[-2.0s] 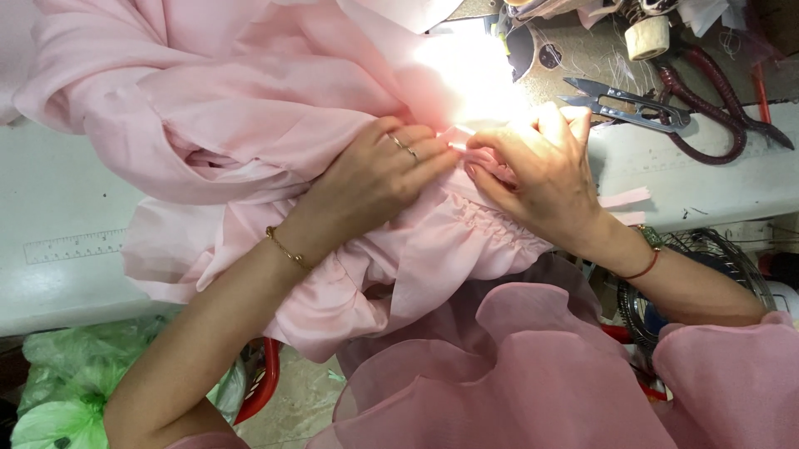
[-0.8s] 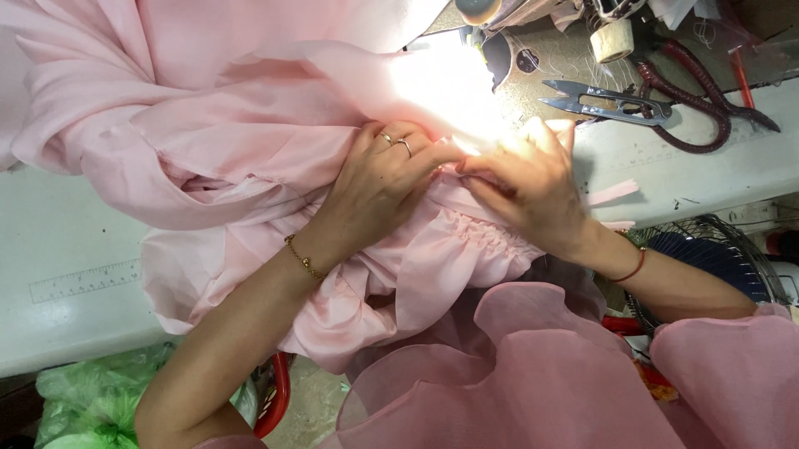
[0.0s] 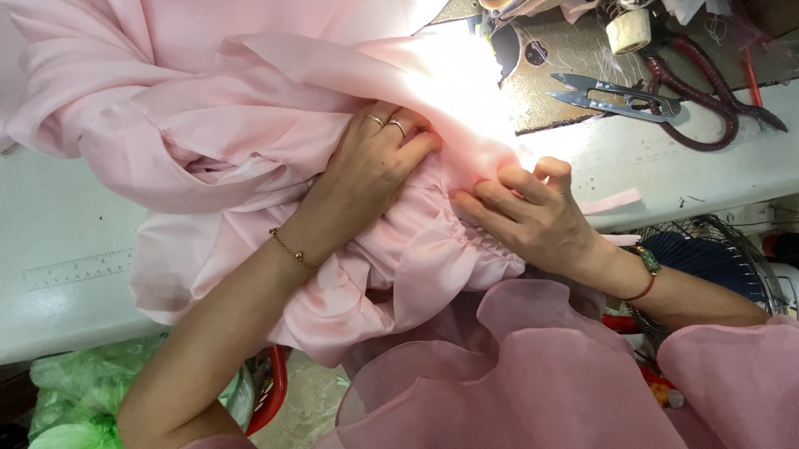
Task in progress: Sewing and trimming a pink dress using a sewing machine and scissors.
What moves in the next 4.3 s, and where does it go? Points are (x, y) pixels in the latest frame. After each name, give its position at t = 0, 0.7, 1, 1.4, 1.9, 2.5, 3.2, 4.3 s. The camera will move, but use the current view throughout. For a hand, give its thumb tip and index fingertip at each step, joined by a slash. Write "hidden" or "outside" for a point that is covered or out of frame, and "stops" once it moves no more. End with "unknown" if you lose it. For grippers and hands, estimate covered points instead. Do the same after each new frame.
pink dress: (297, 150) (298, 155) (300, 150) (299, 147) (301, 147) (301, 147) (336, 160) (305, 163)
left hand: (413, 159)/(431, 140) (388, 198)/(402, 176) (394, 199)/(408, 168) (396, 175)/(388, 162) (378, 178)/(384, 159) (389, 188)/(388, 164) (333, 117)/(326, 101) (437, 207)/(443, 164)
right hand: (474, 213)/(460, 196) (467, 195)/(460, 174) (469, 158)/(463, 139) (456, 145)/(457, 133) (454, 139)/(462, 119) (463, 185)/(464, 160) (480, 163)/(450, 145) (482, 201)/(481, 186)

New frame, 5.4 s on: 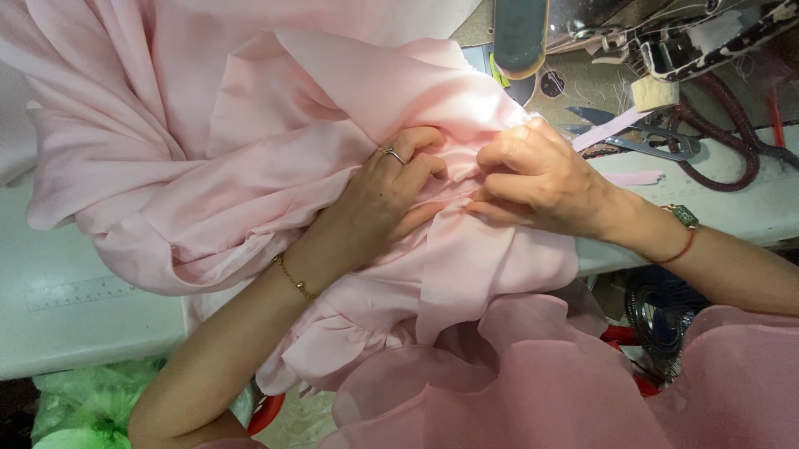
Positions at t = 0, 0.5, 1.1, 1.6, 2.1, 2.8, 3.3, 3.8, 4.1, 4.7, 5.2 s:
pink dress: (306, 172) (307, 169) (311, 169) (316, 176) (325, 187) (331, 189) stops
left hand: (441, 212)/(438, 175) (440, 210)/(432, 179) (438, 213)/(448, 177) (439, 247)/(458, 221) (493, 319)/(507, 272) (487, 326)/(513, 283) (476, 263)/(463, 217) (478, 264)/(460, 216) (478, 267)/(472, 216) (476, 268)/(457, 231) (473, 269)/(455, 236)
right hand: (472, 216)/(490, 196) (471, 209)/(470, 181) (475, 190)/(471, 166) (473, 198)/(463, 167) (477, 206)/(461, 170) (487, 218)/(459, 169) (490, 214)/(497, 198) (500, 212)/(495, 207) (493, 223)/(497, 208) (493, 225)/(495, 209) (499, 218)/(490, 212)

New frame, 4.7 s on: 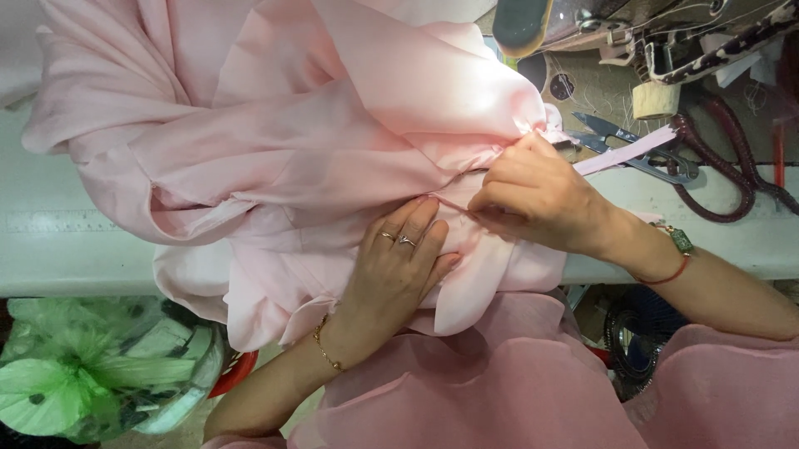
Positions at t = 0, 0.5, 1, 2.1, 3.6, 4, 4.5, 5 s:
thin red marking pen: (779, 160) (779, 160) (779, 160) (779, 160) (779, 160) (779, 160) (779, 160) (768, 139)
left hand: (456, 260)/(441, 222) (452, 261)/(438, 226) (455, 261)/(433, 244) (422, 259)/(448, 207) (428, 277)/(398, 221) (481, 295)/(445, 224) (479, 285)/(452, 226) (470, 279)/(447, 226)
right hand: (477, 221)/(481, 204) (484, 215)/(476, 207) (488, 220)/(479, 207) (494, 221)/(475, 195) (489, 240)/(468, 229) (489, 240)/(470, 226) (489, 238)/(472, 226) (766, 150)/(786, 155)

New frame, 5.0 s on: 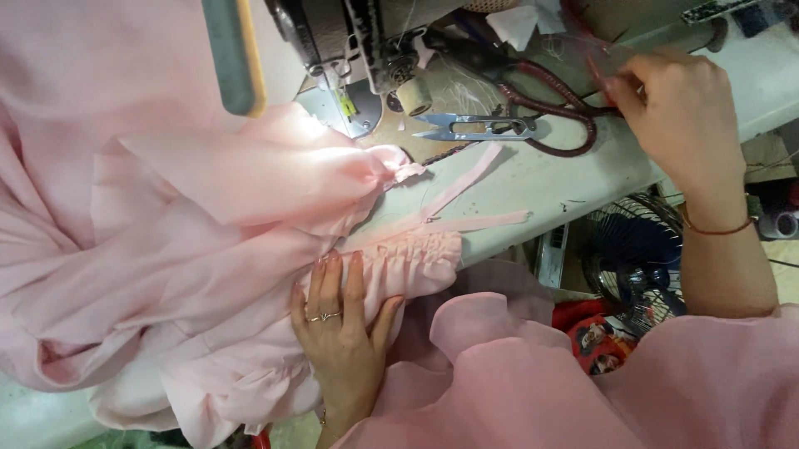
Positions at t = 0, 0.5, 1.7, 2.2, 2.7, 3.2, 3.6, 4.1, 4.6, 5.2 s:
pink dress: (206, 256) (203, 246) (192, 242) (195, 241) (209, 240) stops
thin red marking pen: (597, 75) (640, 95) (686, 82) (666, 101) (647, 121) (626, 141) (282, 255) (287, 236) (400, 202) (398, 211)
left hand: (400, 298)/(354, 261) (400, 295)/(357, 258) (396, 296)/(353, 258) (393, 293)/(351, 258) (400, 280)/(356, 245) stops
right hand: (602, 84)/(621, 82) (662, 106)/(672, 106) (694, 88)/(687, 67) (674, 49)/(671, 47) unknown

